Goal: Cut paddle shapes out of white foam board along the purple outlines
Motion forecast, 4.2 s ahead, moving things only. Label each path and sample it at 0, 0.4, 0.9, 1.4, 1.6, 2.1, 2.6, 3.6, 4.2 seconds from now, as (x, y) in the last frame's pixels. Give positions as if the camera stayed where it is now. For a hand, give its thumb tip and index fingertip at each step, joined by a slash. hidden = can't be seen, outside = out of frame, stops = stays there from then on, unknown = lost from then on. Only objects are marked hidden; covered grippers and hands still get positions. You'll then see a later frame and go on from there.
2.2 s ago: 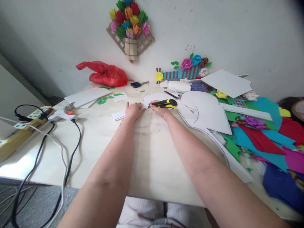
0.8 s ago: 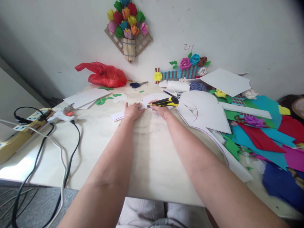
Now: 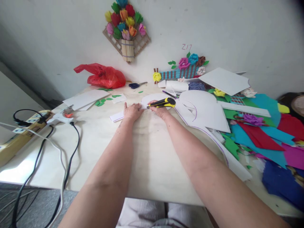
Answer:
yellow and black utility knife: (162, 103) (161, 103) (161, 104) (170, 98) (163, 106) (154, 109) stops
white foam board paddle cutout: (145, 103) (145, 103) (145, 103) (142, 98) (138, 94) (143, 90) (147, 90) (149, 89) (151, 91)
left hand: (143, 109)/(143, 107) (143, 109)/(143, 107) (143, 109)/(143, 107) (140, 105)/(138, 98) (136, 102)/(135, 95) (140, 99)/(138, 92) (143, 98)/(140, 92) (146, 100)/(142, 93) (147, 101)/(144, 93)
right hand: (151, 108)/(147, 106) (151, 108)/(148, 107) (150, 109)/(148, 107) (155, 104)/(152, 102) (155, 105)/(152, 102) (158, 106)/(155, 106) unknown

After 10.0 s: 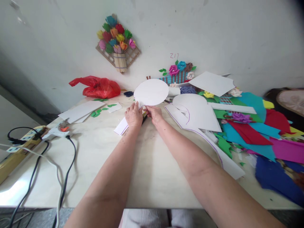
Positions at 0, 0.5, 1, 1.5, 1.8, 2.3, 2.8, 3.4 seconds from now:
white foam board paddle cutout: (142, 99) (142, 99) (133, 99) (130, 101) (126, 109) (127, 111) stops
white foam board sheet with purple outlines: (193, 115) (193, 115) (193, 115) (193, 115) (193, 115) (194, 114) (193, 114) (174, 117)
left hand: (141, 108)/(137, 102) (140, 109)/(137, 102) (133, 108)/(129, 102) (131, 109)/(127, 105) (128, 113)/(125, 110) (156, 112)/(158, 115) (157, 113)/(157, 115) (151, 113)/(154, 113)
right hand: (146, 106)/(146, 107) (149, 107)/(149, 108) (153, 108)/(152, 111) (151, 114)/(149, 113) (154, 117)/(153, 117) (172, 115)/(172, 111) (175, 117)/(178, 114) (154, 117)/(154, 108)

